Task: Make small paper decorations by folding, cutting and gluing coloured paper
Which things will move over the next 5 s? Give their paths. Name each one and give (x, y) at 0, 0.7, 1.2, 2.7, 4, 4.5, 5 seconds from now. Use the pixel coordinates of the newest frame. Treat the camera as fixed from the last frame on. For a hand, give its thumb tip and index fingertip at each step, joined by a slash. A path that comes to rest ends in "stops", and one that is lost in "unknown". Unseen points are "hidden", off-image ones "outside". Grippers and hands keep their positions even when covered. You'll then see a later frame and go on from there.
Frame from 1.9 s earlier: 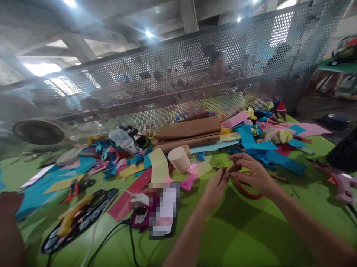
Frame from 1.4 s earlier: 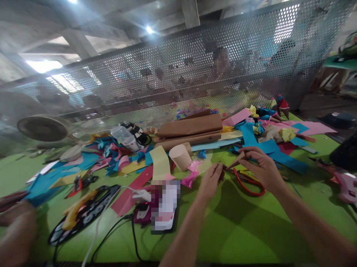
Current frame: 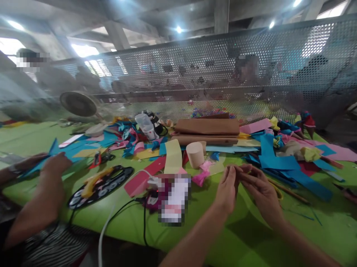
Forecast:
small brown paper piece: (239, 171) (235, 169) (239, 172) (249, 177) (245, 173) (251, 177) (252, 178)
left hand: (235, 167)/(240, 172) (228, 163)/(231, 169) (233, 166)/(239, 173) (247, 180)/(249, 186) (243, 180)/(241, 182) (248, 186)/(246, 186) (247, 188)/(249, 189)
right hand: (244, 180)/(239, 173) (244, 182)/(242, 181) (243, 180)/(241, 174) (252, 178)/(247, 169) (283, 178)/(276, 170) outside outside

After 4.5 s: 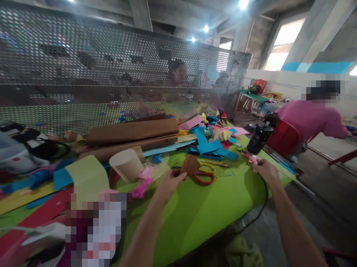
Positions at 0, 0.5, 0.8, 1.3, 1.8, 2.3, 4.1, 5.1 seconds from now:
pink hot glue gun: (253, 159) (259, 158) (234, 162) (210, 164) (211, 168) (211, 167) (212, 167) (213, 164)
right hand: (252, 165)/(255, 165) (256, 172)/(253, 168) (234, 170)/(229, 170) (212, 172)/(216, 180) (212, 177)/(211, 180) (211, 177)/(208, 176) (212, 177)/(212, 178) (213, 173)/(216, 178)

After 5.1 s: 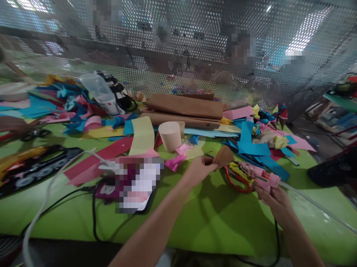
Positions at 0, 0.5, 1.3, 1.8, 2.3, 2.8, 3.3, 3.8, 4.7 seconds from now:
pink hot glue gun: (260, 176) (258, 177) (249, 180) (246, 182) (246, 183) (245, 183) (243, 183) (242, 183) (259, 177)
right hand: (255, 186)/(255, 193) (252, 188)/(247, 185) (246, 192)/(240, 185) (243, 194)/(237, 184) (243, 194)/(238, 187) (242, 195)/(236, 187) (241, 195)/(235, 187) (241, 196)/(236, 187) (252, 185)/(251, 191)

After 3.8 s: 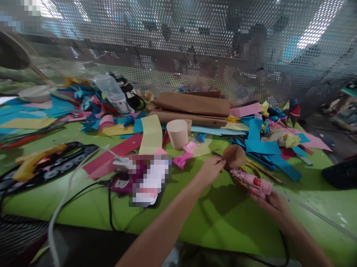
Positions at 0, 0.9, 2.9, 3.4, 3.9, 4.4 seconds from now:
small brown paper piece: (234, 157) (230, 152) (235, 158) (239, 162) (239, 164) (238, 168)
pink hot glue gun: (253, 182) (271, 176) hidden outside stops
left hand: (225, 161)/(222, 169) (223, 158)/(224, 165) (229, 163)/(229, 169) (231, 168)/(230, 174) (235, 168)/(236, 175) (239, 166)/(243, 170)
right hand: (250, 195)/(244, 186) (261, 184)/(260, 190) unknown

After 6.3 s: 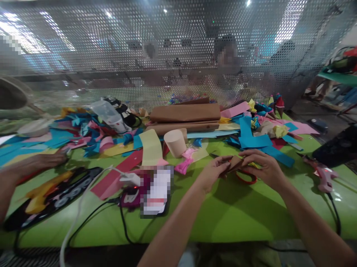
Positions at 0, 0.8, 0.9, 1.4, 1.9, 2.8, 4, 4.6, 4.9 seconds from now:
small brown paper piece: (233, 164) (235, 164) (236, 163) (237, 164) (239, 165) (239, 164) (238, 163) (240, 160) (240, 159)
left hand: (234, 164)/(235, 158) (236, 165)/(235, 158) (236, 165)/(235, 159) (239, 167)/(238, 160) (240, 169)/(239, 161) (242, 174)/(239, 161) (238, 174)/(239, 159) (236, 166)/(234, 163) (233, 164)/(232, 163)
right hand: (244, 166)/(244, 166) (243, 165)/(245, 166) (243, 165)/(245, 166) (244, 162)/(247, 166) (245, 162)/(248, 166) (245, 162)/(251, 167) (241, 162)/(243, 165) (247, 157)/(250, 160) (245, 159)/(246, 160)

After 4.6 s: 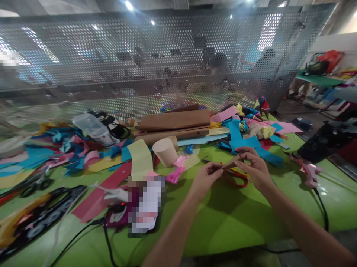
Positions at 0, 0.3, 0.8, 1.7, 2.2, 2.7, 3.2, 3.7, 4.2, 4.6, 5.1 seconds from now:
left hand: (226, 171)/(224, 168) (223, 169)/(222, 168) (226, 171)/(223, 166) (224, 169)/(223, 167) (223, 167)/(222, 165) (222, 167)/(221, 166) (218, 166)/(221, 164) (221, 167)/(220, 167) stops
right hand: (236, 161)/(239, 164) (234, 162)/(236, 164) (230, 165)/(228, 165) (228, 166)/(226, 167) (230, 164)/(229, 164) (229, 164)/(228, 164) (230, 164)/(228, 164) (228, 166)/(227, 166) (228, 167)/(226, 166) (229, 166)/(227, 167) (231, 164)/(229, 166)

